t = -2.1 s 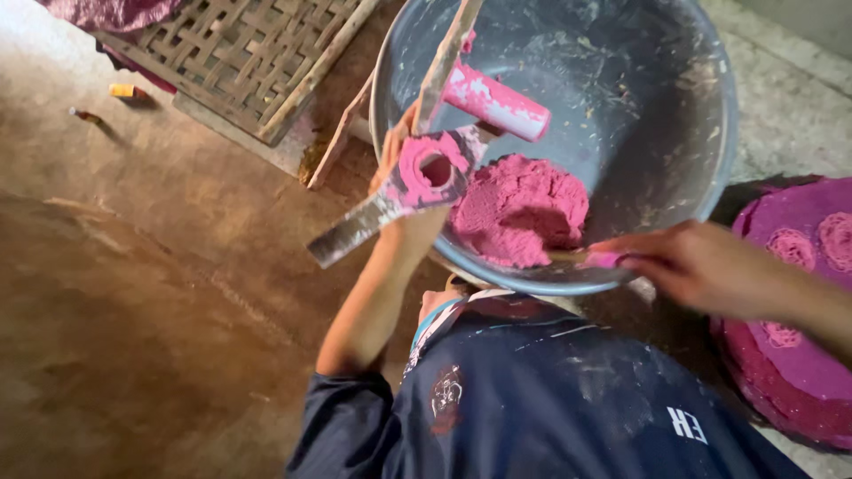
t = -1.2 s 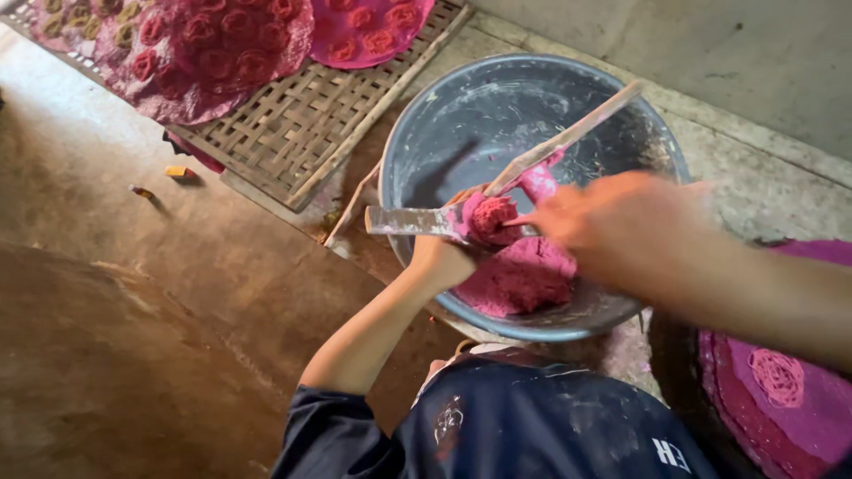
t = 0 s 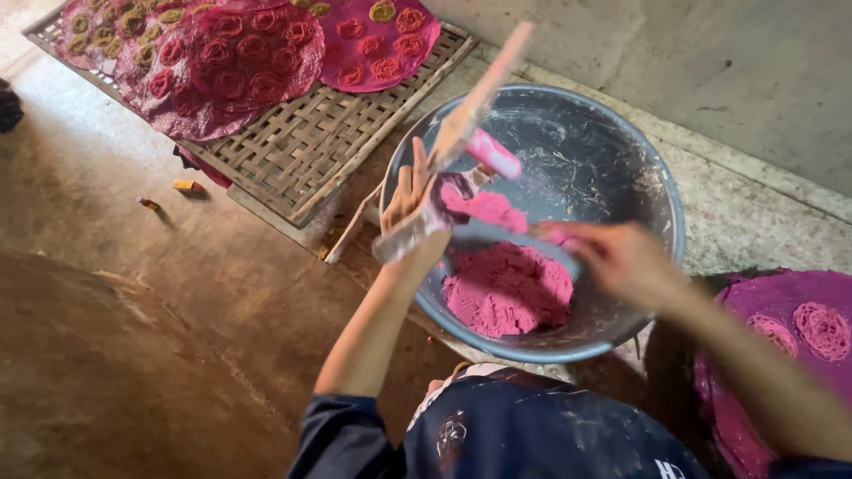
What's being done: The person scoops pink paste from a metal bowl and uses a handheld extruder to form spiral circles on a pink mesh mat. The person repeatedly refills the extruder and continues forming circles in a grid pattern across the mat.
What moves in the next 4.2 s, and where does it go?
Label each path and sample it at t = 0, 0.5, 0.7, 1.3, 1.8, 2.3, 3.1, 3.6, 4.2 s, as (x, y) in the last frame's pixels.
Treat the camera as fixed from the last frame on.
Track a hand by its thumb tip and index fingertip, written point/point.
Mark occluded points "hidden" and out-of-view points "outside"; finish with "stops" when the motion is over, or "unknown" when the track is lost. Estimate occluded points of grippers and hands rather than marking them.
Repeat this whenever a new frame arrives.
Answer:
wooden-handled extruder barrel: (439, 206) (463, 236) (464, 237) (456, 227) (463, 234) (454, 205) (701, 353) outside outside
wooden-handled extruder plunger: (469, 133) (533, 182) (526, 186) (523, 167) (540, 166) (473, 127) outside outside outside
paste-covered metal knife: (532, 229) (513, 247) (542, 223) (538, 222) (516, 223) (504, 226) (486, 258) stops
round tray stacked with pink mesh mats: (792, 366) (792, 366) (792, 366) (792, 366) (792, 366) (792, 366) (792, 366) (792, 366) (796, 348)
left hand: (445, 193)/(433, 147) (501, 255)/(497, 218) (492, 249)/(479, 191) (493, 241)/(483, 192) (477, 264)/(482, 187) (468, 209)/(448, 160) (733, 393)/(747, 384) outside (689, 383)/(648, 330)
right hand: (563, 253)/(547, 232) (550, 249)/(543, 243) (617, 241)/(605, 230) (614, 229)/(598, 226) (572, 234)/(565, 223) (523, 250)/(515, 218) outside outside outside

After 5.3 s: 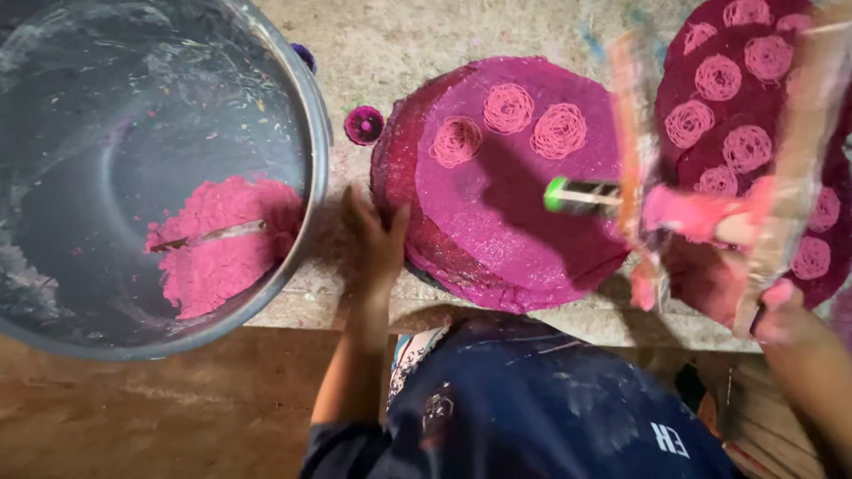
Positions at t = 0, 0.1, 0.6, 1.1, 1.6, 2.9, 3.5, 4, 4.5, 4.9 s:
wooden-handled extruder barrel: (639, 200) (698, 181) (777, 181) (756, 145) (734, 164) (480, 181) (483, 158) (486, 142) (510, 103) (605, 136)
wooden-handled extruder plunger: (772, 220) (824, 236) (818, 224) (745, 193) (790, 204) (520, 148) (523, 127) (531, 113) (560, 90) (687, 136)
round tray stacked with pink mesh mats: (503, 184) (514, 177) (556, 149) (595, 104) (534, 187) (510, 187) stops
left hand: (404, 205)/(353, 179) (415, 229)/(365, 209) (464, 242)/(470, 214) (506, 200)/(484, 166) (437, 239)/(422, 212) (386, 92)/(405, 76) (388, 64)/(411, 52) (386, 41)/(414, 27) (457, 191)/(443, 148) (428, 212)/(433, 189)
right hand: (771, 282)/(651, 219) (838, 297)/(708, 208) (779, 261)/(733, 214) (711, 238)/(680, 205) (758, 260)/(698, 212) (573, 165)/(559, 219) (573, 151)/(567, 202) (575, 135)/(571, 181) (594, 131)/(557, 157) (718, 194)/(627, 161)

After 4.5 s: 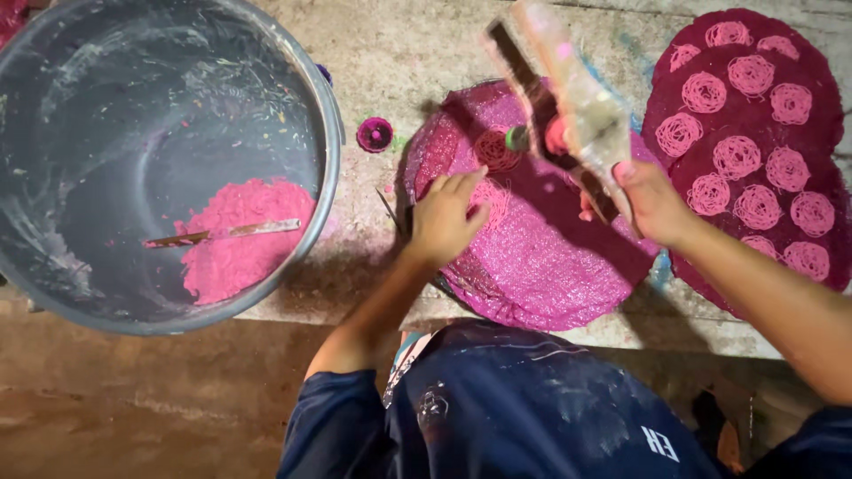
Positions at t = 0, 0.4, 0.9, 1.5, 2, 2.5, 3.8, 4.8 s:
wooden-handled extruder barrel: (543, 130) (632, 166) (526, 205) (494, 202) (507, 195) (508, 181) (539, 185) (565, 174)
wooden-handled extruder plunger: (592, 122) (712, 172) (582, 175) (527, 177) (541, 167) (544, 155) (572, 162) (594, 149)
left hand: (484, 208)/(474, 167) (456, 222)/(463, 202) (395, 142)/(450, 94) (412, 124)/(432, 118) (415, 112)/(440, 106) (419, 96)/(442, 90) (451, 76)/(479, 102) (472, 74)/(497, 91)
right hand: (622, 162)/(584, 185) (739, 229)/(652, 193) (628, 213)/(576, 239) (565, 192)/(570, 247) (574, 184)/(592, 234) (580, 169)/(586, 214) (604, 176)/(604, 216) (627, 163)/(641, 199)

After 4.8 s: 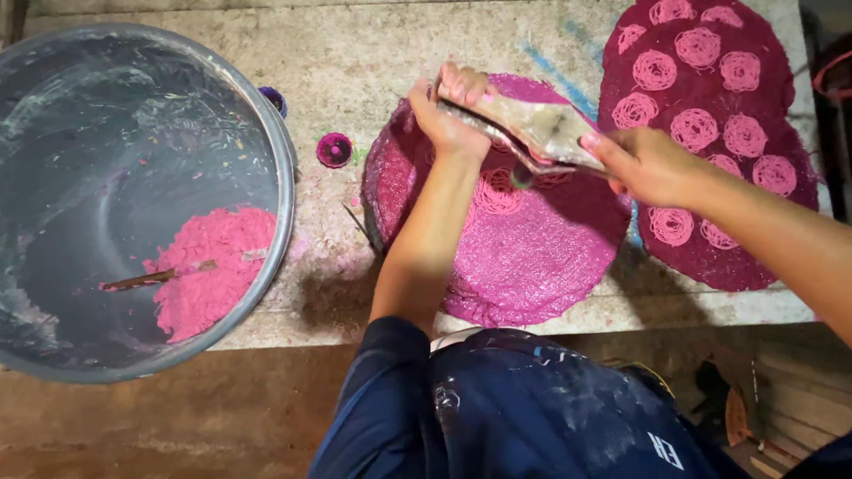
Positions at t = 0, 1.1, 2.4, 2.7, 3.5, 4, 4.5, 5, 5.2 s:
wooden-handled extruder barrel: (526, 160) (501, 210) (513, 190) (509, 193) (636, 183) (701, 196) (637, 205) (475, 352) (391, 423)
wooden-handled extruder plunger: (551, 130) (522, 182) (534, 166) (531, 173) (673, 165) (738, 177) (676, 190) (500, 382) (437, 449)
left hand: (417, 71)/(445, 86) (407, 126)/(425, 147) (420, 112)/(439, 125) (471, 190)/(484, 178) (501, 217)/(495, 213) (467, 236)/(460, 236) (476, 227)/(486, 211) (492, 374)/(490, 343) (453, 437)/(438, 412)
right hand: (585, 141)/(607, 174) (559, 194)/(564, 219) (568, 176)/(581, 195) (567, 185)/(583, 205) (728, 211)/(653, 225) (757, 240)/(677, 252) (688, 258)/(620, 251) (557, 409)/(550, 343) (507, 460)/(488, 382)

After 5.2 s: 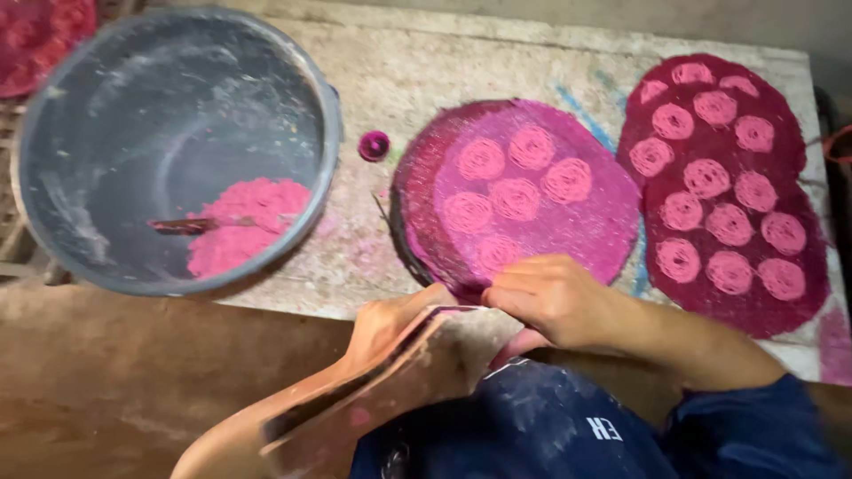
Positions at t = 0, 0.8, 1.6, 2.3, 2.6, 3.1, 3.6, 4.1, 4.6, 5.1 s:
wooden-handled extruder barrel: (419, 330) (97, 280) (37, 273) (29, 279) (37, 281) (34, 275) (40, 274) outside (56, 252) (3, 228)
wooden-handled extruder plunger: (453, 357) (197, 241) (41, 176) (41, 182) (41, 183) (32, 181) (32, 183) outside (94, 173) outside
paste-covered metal knife: (220, 224) hidden (236, 241) hidden hidden hidden hidden (257, 184) (205, 199) (198, 215)
left hand: (467, 351)/(457, 329) (102, 303)/(142, 289) (89, 258)/(61, 239) (77, 252)/(24, 219) (77, 253)/(23, 218) (77, 252)/(27, 223) (77, 253)/(30, 227) (9, 237)/outside (95, 250)/(75, 214) (19, 219)/outside
right hand: (510, 372)/(501, 308) (235, 195)/(211, 189) (259, 254)/(246, 250) (242, 219)/(235, 211) (186, 222)/(191, 214) (242, 287)/(221, 279) (220, 220)/(232, 225) (182, 193)/(187, 199) (78, 230)/(84, 225) (121, 268)/(77, 236)

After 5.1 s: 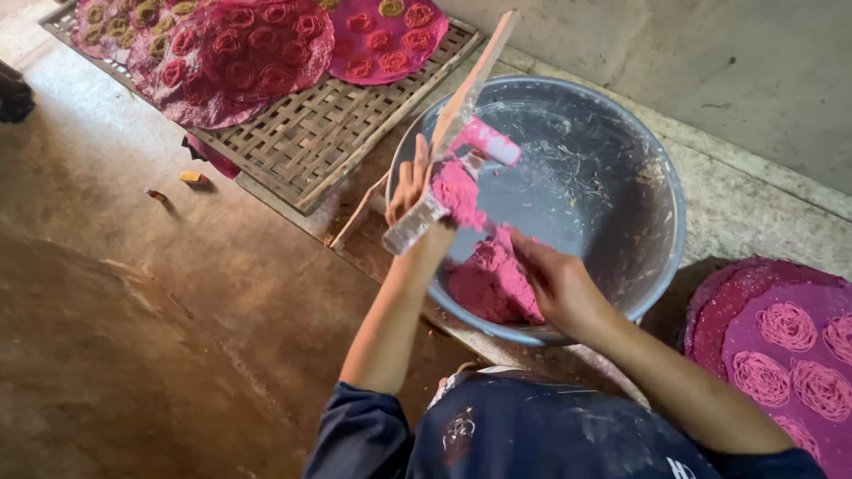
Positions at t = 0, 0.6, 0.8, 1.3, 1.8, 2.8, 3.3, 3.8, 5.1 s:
wooden-handled extruder barrel: (446, 197) (453, 205) (495, 226) (477, 223) (442, 203) (708, 349) outside outside (803, 364)
wooden-handled extruder plunger: (463, 122) (486, 133) (552, 163) (545, 169) (469, 134) outside outside outside outside
paste-covered metal knife: (493, 232) (540, 222) (540, 221) (532, 216) (536, 211) (468, 249) stops
round tray stacked with pink mesh mats: (785, 366) (785, 366) (785, 366) (785, 366) (785, 366) (785, 366) (785, 366) (828, 380) (820, 353)
left hand: (454, 194)/(433, 146) (469, 196)/(452, 149) (509, 230)/(497, 171) (493, 234)/(494, 187) (470, 202)/(446, 155) (754, 399)/(760, 349) outside (724, 398)/(673, 348) (741, 265)/(762, 265)
right hand: (521, 269)/(510, 231) (575, 242)/(563, 224) (562, 224)/(565, 226) (591, 217)/(589, 212) (585, 235)/(571, 204) outside outside outside outside

